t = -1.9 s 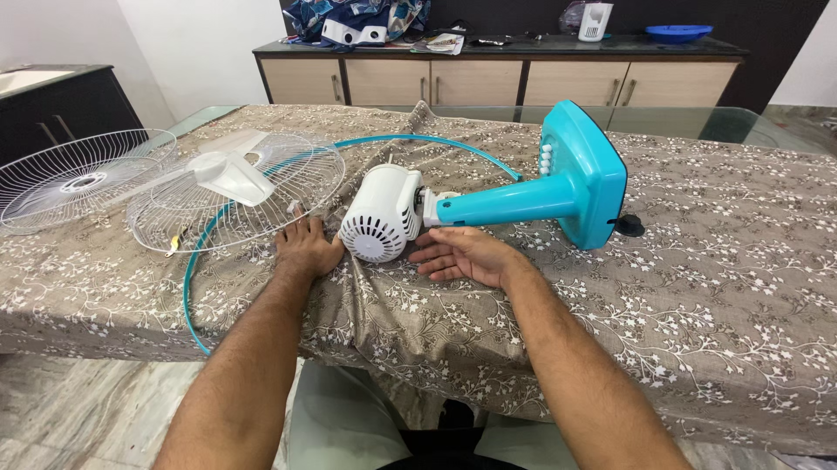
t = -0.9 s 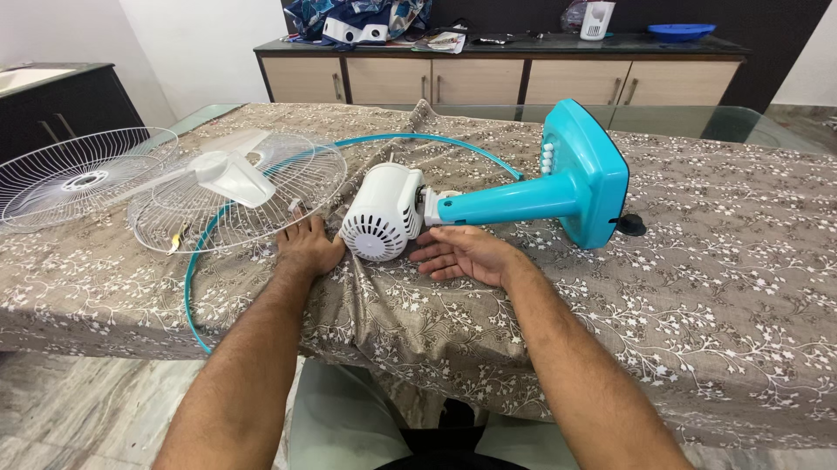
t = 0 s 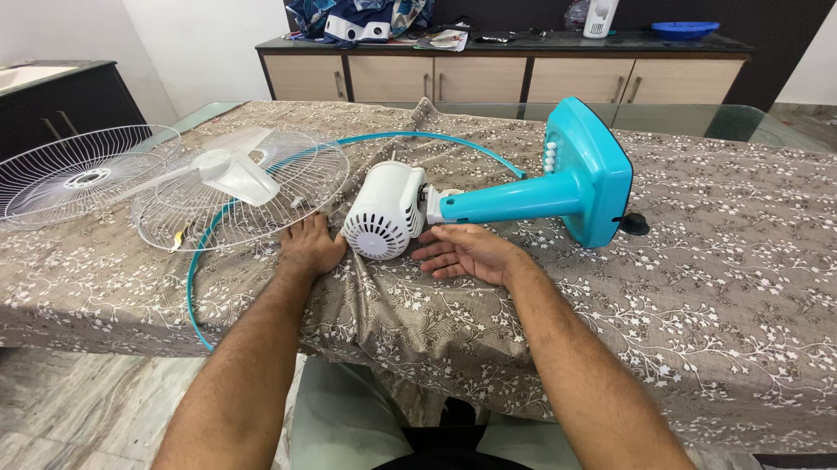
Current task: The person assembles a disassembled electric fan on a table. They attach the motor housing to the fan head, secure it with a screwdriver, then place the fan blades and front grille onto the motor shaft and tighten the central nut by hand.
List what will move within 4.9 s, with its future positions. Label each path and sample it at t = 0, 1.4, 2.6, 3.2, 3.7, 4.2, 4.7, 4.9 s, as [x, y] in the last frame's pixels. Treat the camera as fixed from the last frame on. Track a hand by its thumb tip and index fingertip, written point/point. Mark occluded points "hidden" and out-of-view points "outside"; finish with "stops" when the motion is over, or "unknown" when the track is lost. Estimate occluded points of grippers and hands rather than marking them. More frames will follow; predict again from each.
left hand: [347, 232]/[320, 213] [347, 237]/[330, 212] [327, 213]/[329, 207] [459, 196]/[456, 193] [448, 239]/[444, 234] [453, 234]/[452, 243] [454, 228]/[452, 232] [452, 224]/[451, 217]
right hand: [436, 228]/[421, 240] [437, 228]/[423, 240] [436, 228]/[424, 243] [460, 229]/[448, 232] [455, 238]/[446, 238] [460, 235]/[456, 235] [484, 206]/[482, 209] [488, 200]/[483, 206]

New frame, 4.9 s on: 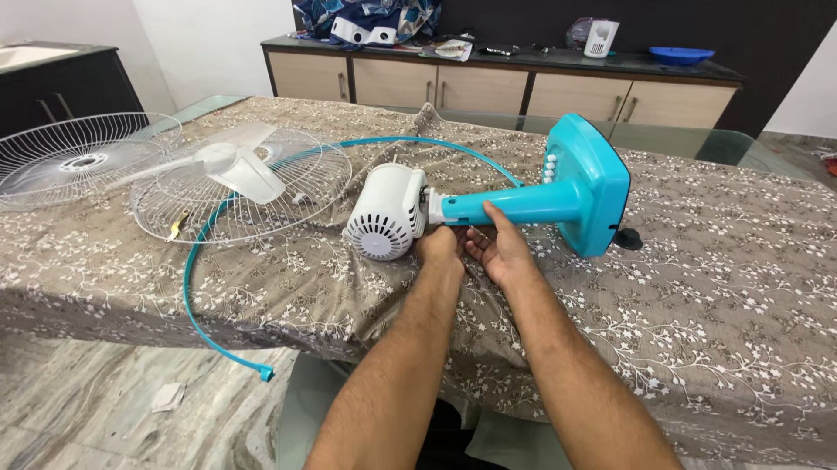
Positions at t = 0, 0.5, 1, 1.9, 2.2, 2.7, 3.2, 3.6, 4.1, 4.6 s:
yellow-handled screwdriver: hidden hidden hidden [515, 274] [515, 274] [515, 274] [515, 274] [515, 274] [511, 261] [470, 183]
left hand: [451, 229]/[450, 221] [453, 229]/[453, 221] [447, 233]/[456, 223] [442, 229]/[455, 223] [437, 229]/[451, 224] [440, 226]/[456, 225] [438, 205]/[457, 215] [439, 209]/[452, 218] [433, 206]/[446, 214] [430, 209]/[447, 215]
right hand: [488, 207]/[483, 213] [484, 205]/[479, 214] [484, 206]/[478, 215] [459, 216]/[449, 201] [458, 228]/[450, 203] [459, 232]/[449, 206] [462, 233]/[452, 210] [466, 221]/[458, 190] [509, 270]/[520, 266] [457, 186]/[463, 176]

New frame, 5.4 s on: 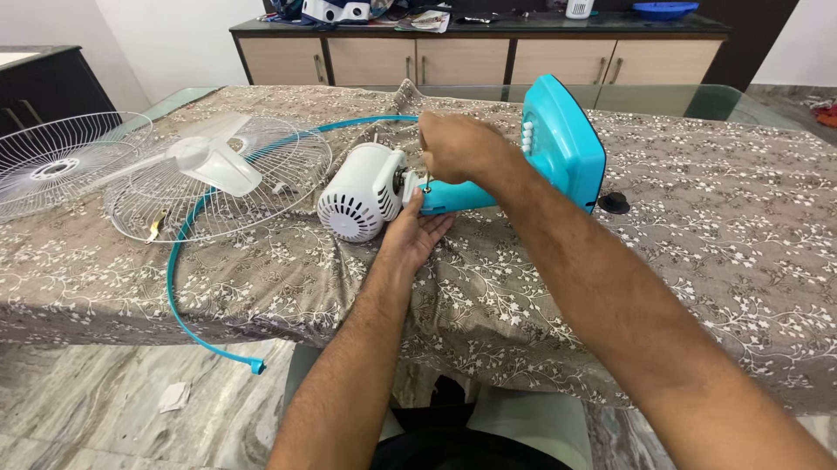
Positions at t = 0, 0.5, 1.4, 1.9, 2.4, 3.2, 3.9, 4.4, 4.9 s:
right hand: [430, 160]/[430, 143] [412, 147]/[427, 124] [421, 158]/[431, 139] [414, 152]/[434, 142] [424, 162]/[432, 146] [416, 162]/[430, 147] [414, 163]/[428, 156] [413, 153]/[435, 141] [428, 159]/[431, 145]

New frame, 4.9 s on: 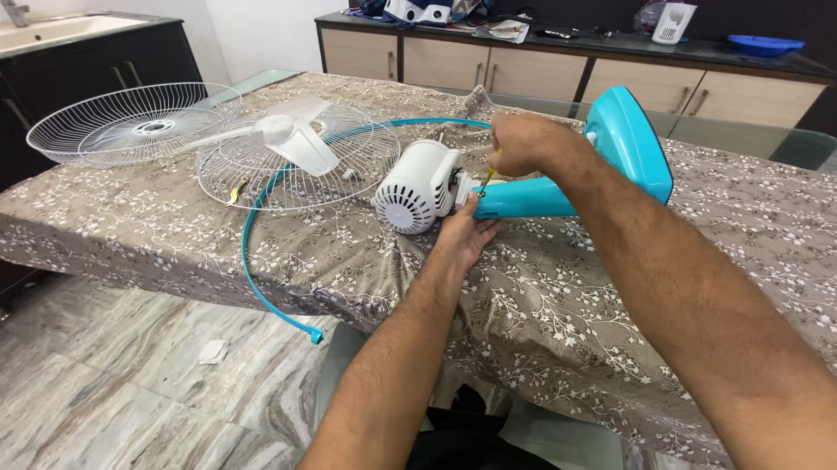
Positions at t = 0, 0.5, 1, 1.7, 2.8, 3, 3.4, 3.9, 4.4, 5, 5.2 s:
right hand: [500, 165]/[504, 151] [498, 172]/[505, 159] [491, 173]/[497, 160] [480, 157]/[501, 147] [487, 166]/[505, 155] [504, 172]/[493, 164] [494, 172]/[511, 166] [489, 160]/[513, 155] [494, 169]/[505, 164] [488, 169]/[508, 155] [490, 169]/[502, 166]

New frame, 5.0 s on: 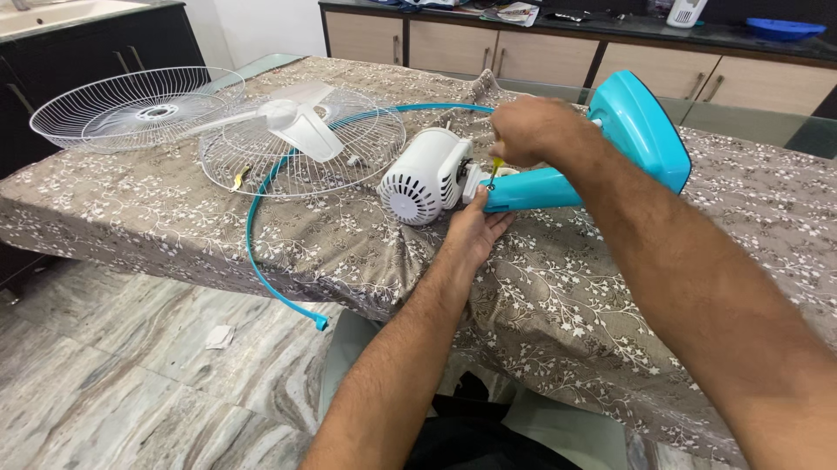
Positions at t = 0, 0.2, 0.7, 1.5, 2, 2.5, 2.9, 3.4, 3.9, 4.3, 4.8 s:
right hand: [494, 158]/[514, 143] [496, 158]/[507, 154] [502, 159]/[515, 156] [499, 154]/[507, 145] [505, 159]/[515, 150] [504, 154]/[506, 143] [500, 148]/[525, 138] [508, 158]/[517, 147] [505, 156]/[513, 143] [510, 162]/[521, 153] [502, 170]/[530, 157]

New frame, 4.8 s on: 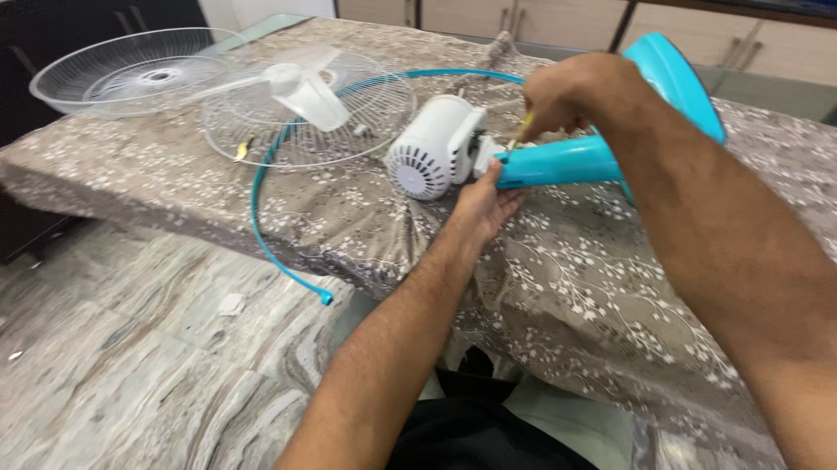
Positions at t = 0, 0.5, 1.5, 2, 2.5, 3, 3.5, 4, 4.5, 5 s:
yellow-handled screwdriver: [524, 125] [517, 131] [509, 137] stops
right hand: [525, 142]/[555, 128] [527, 134]/[527, 119] [517, 129]/[529, 111] [510, 134]/[523, 116] [532, 123]/[526, 120] [511, 127]/[513, 126] [506, 128]/[493, 117] [534, 128]/[529, 123] [507, 137]/[522, 119] [526, 124]/[521, 117]

